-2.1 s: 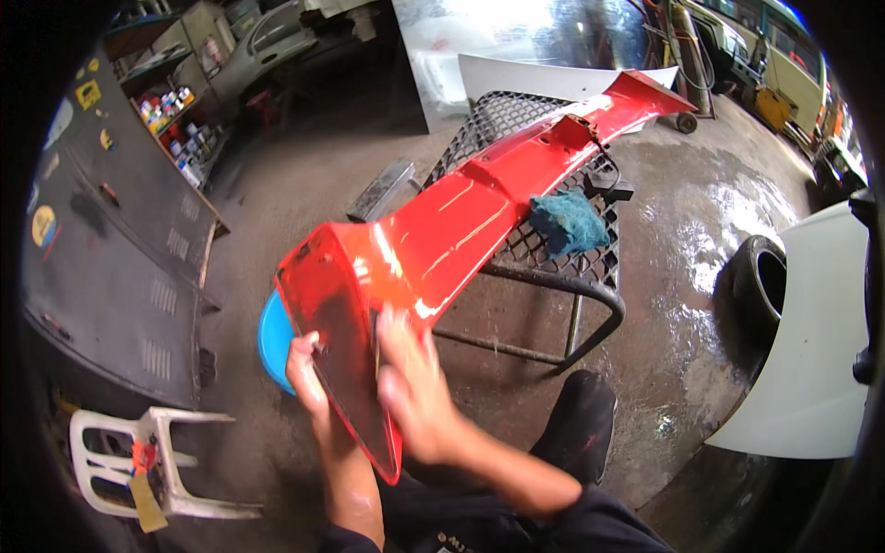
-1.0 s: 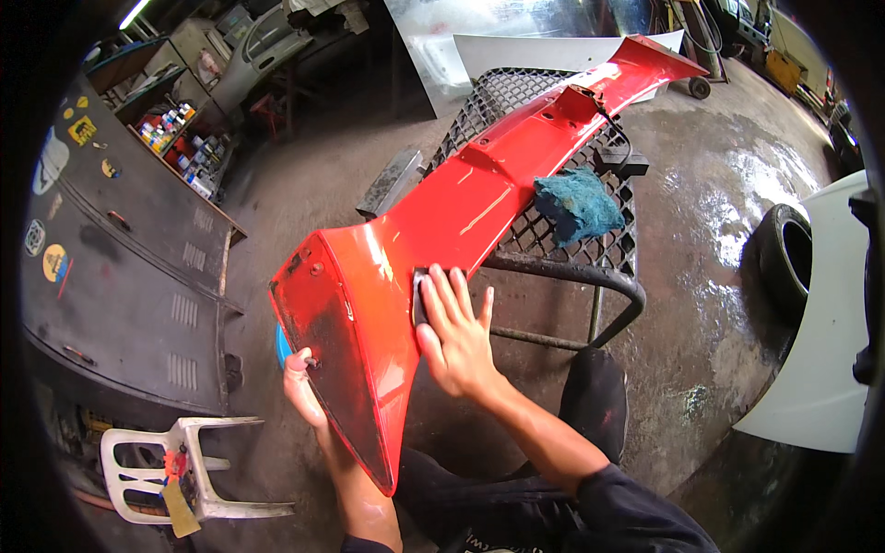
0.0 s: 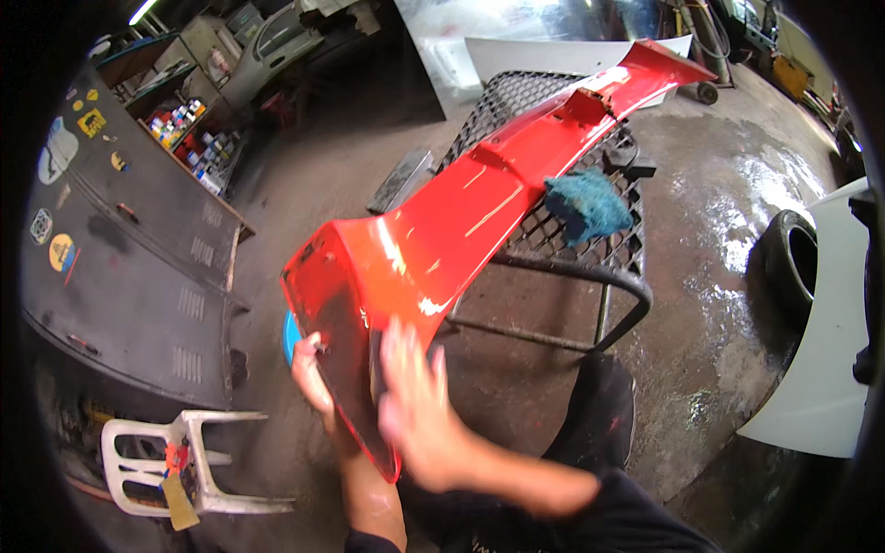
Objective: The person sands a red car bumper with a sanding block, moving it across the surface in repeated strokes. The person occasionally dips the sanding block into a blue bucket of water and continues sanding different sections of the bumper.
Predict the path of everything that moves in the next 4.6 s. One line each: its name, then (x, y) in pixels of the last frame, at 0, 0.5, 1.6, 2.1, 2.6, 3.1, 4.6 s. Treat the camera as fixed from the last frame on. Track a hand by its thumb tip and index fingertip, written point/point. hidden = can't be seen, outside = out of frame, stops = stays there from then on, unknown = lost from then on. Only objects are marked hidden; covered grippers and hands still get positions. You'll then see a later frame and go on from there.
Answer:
dark sanding pad: (382, 366) (417, 305) (453, 250) (379, 342) (380, 291) (380, 384) (353, 270)
left hand: (307, 342)/(329, 301) (306, 337)/(333, 307) (310, 332)/(329, 297) (311, 328)/(337, 292) (303, 333)/(332, 297) (301, 336)/(326, 301) (313, 324)/(320, 283)
right hand: (380, 407)/(389, 335) (409, 365)/(420, 308) (440, 276)/(462, 236) (368, 374)/(381, 299) (370, 338)/(391, 280) (373, 418)/(387, 341) (343, 299)/(357, 252)

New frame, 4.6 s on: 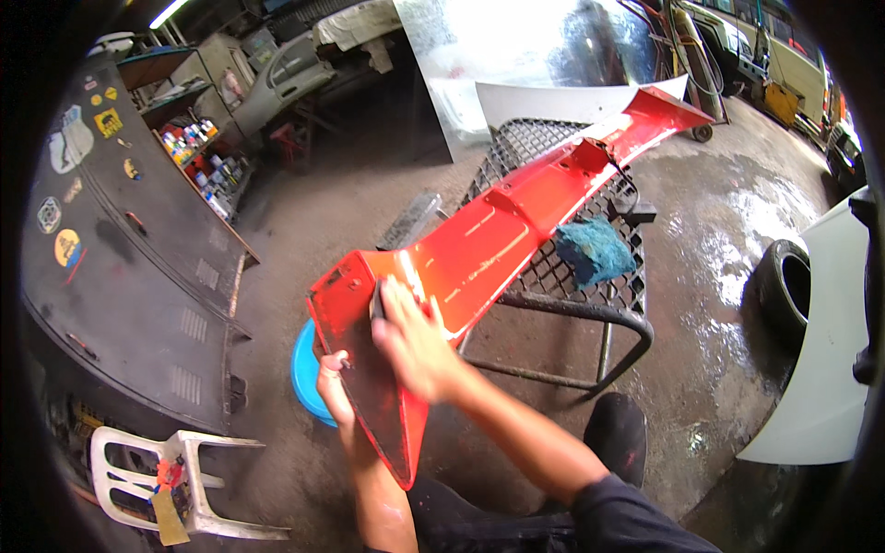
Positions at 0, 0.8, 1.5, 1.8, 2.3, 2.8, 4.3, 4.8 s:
dark sanding pad: (380, 307) (388, 339) (394, 299) (435, 289) (450, 303) (421, 310) (484, 263) (422, 378)
right hand: (371, 334)/(383, 290) (377, 335)/(383, 285) (391, 326)/(393, 293) (428, 327)/(438, 286) (437, 342)/(442, 298) (433, 311)/(440, 277) (463, 287)/(481, 257) (409, 383)/(424, 327)

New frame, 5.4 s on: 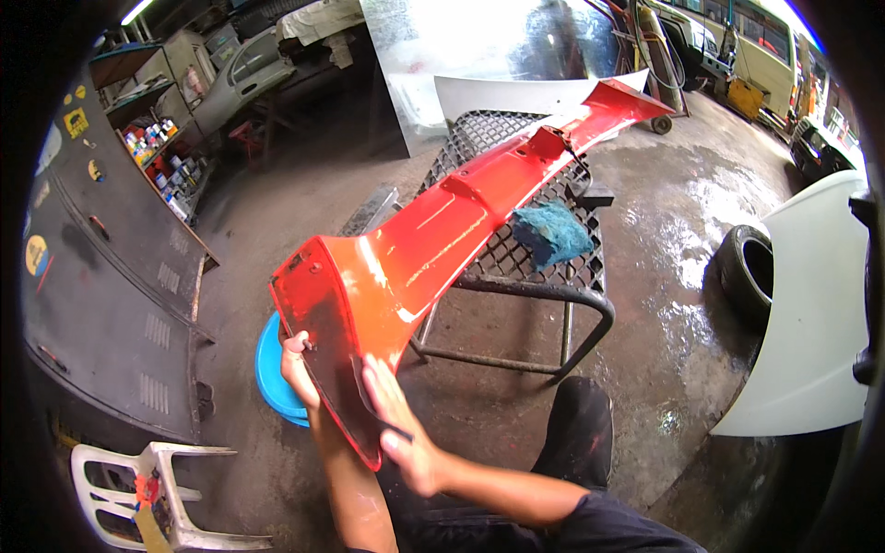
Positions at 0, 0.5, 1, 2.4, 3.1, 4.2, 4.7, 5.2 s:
dark sanding pad: (369, 394) (362, 348) (369, 336) (364, 410) (359, 337) (354, 385) (350, 393) (368, 324)
right hand: (384, 393)/(376, 337) (378, 376)/(376, 322) (373, 383)/(372, 331) (368, 435)/(366, 368) (337, 404)/(373, 331) (348, 395)/(359, 330) (347, 420)/(356, 351) (361, 363)/(378, 311)

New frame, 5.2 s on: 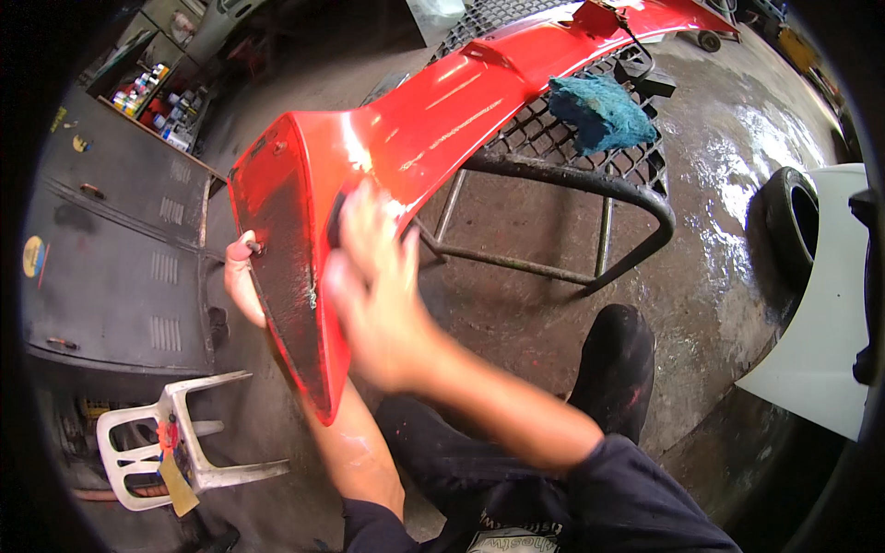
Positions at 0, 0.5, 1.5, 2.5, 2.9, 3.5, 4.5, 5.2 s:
dark sanding pad: (342, 225) (312, 295) (368, 220) (384, 198) (318, 299) (334, 377) (343, 296) (385, 229)
left hand: (243, 238)/(272, 200) (238, 241)/(259, 208) (250, 249)/(273, 213) (242, 248)/(268, 209) (245, 254)/(268, 218) (245, 246)/(270, 211) (249, 242)/(274, 206) (265, 242)/(235, 211)
right hand: (331, 282)/(359, 206) (313, 362)/(311, 264) (345, 305)/(366, 224) (365, 262)/(379, 195) (330, 337)/(333, 247) (340, 405)/(348, 310) (332, 403)/(352, 299) (391, 279)/(387, 189)

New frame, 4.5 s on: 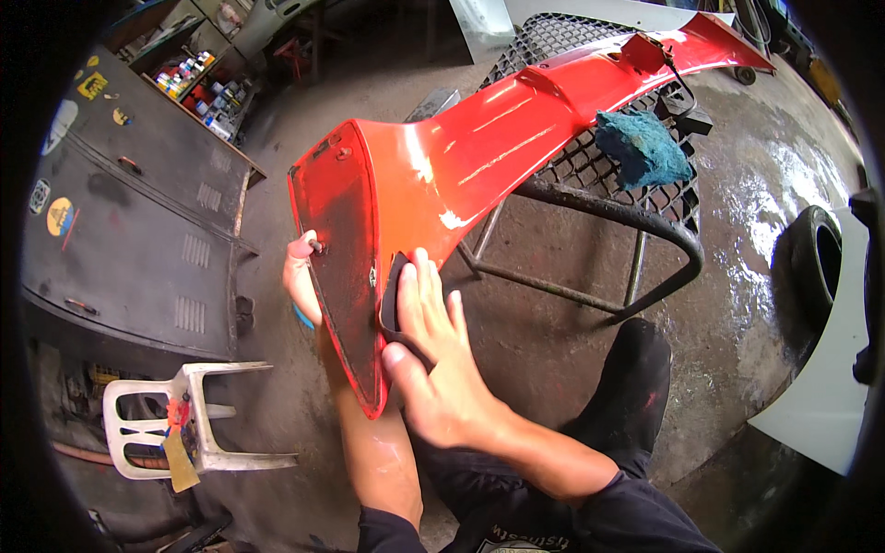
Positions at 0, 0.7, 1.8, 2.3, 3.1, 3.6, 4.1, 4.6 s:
red car bumper piece: (494, 135) (490, 127) (514, 122) (511, 118) (489, 113) (511, 114) (503, 110) (495, 103)
dark sanding pad: (396, 300) (442, 242) hidden hidden hidden hidden (371, 195) (409, 183)
left hand: (304, 237)/(333, 207) (320, 239)/(290, 206) (313, 283)/(335, 229) (313, 292)/(331, 237) (302, 273)/(338, 199) (302, 268)/(341, 201) (311, 272)/(337, 207) (307, 279)/(337, 210)
right hand: (372, 399)/(404, 304) (442, 290)/(447, 205) (362, 260)/(389, 198) (361, 257)/(380, 190) (354, 179)/(372, 132) (355, 192)/(365, 143) (362, 190)/(381, 137) (385, 145)/(417, 127)

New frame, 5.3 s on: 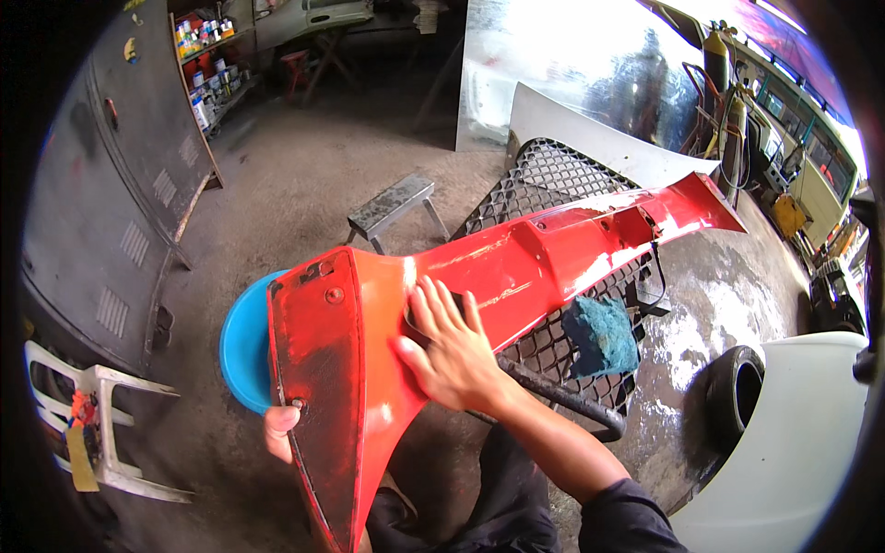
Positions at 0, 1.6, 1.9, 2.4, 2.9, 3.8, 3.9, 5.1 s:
dark sanding pad: (422, 317) (485, 321) (510, 297) (445, 339) (475, 324) (377, 333) (379, 473) (363, 479)
left hand: (281, 411)/(312, 350) (257, 413)/(302, 371) (255, 418)/(276, 370) (264, 403)/(306, 360) (259, 404)/(305, 361) unknown
right hand: (411, 312)/(436, 269) (452, 347)/(497, 307) (476, 320)/(515, 290) (432, 363)/(472, 315) (450, 346)/(496, 308) (347, 394)/(392, 322) (353, 486)/(381, 392) (345, 534)/(369, 435)

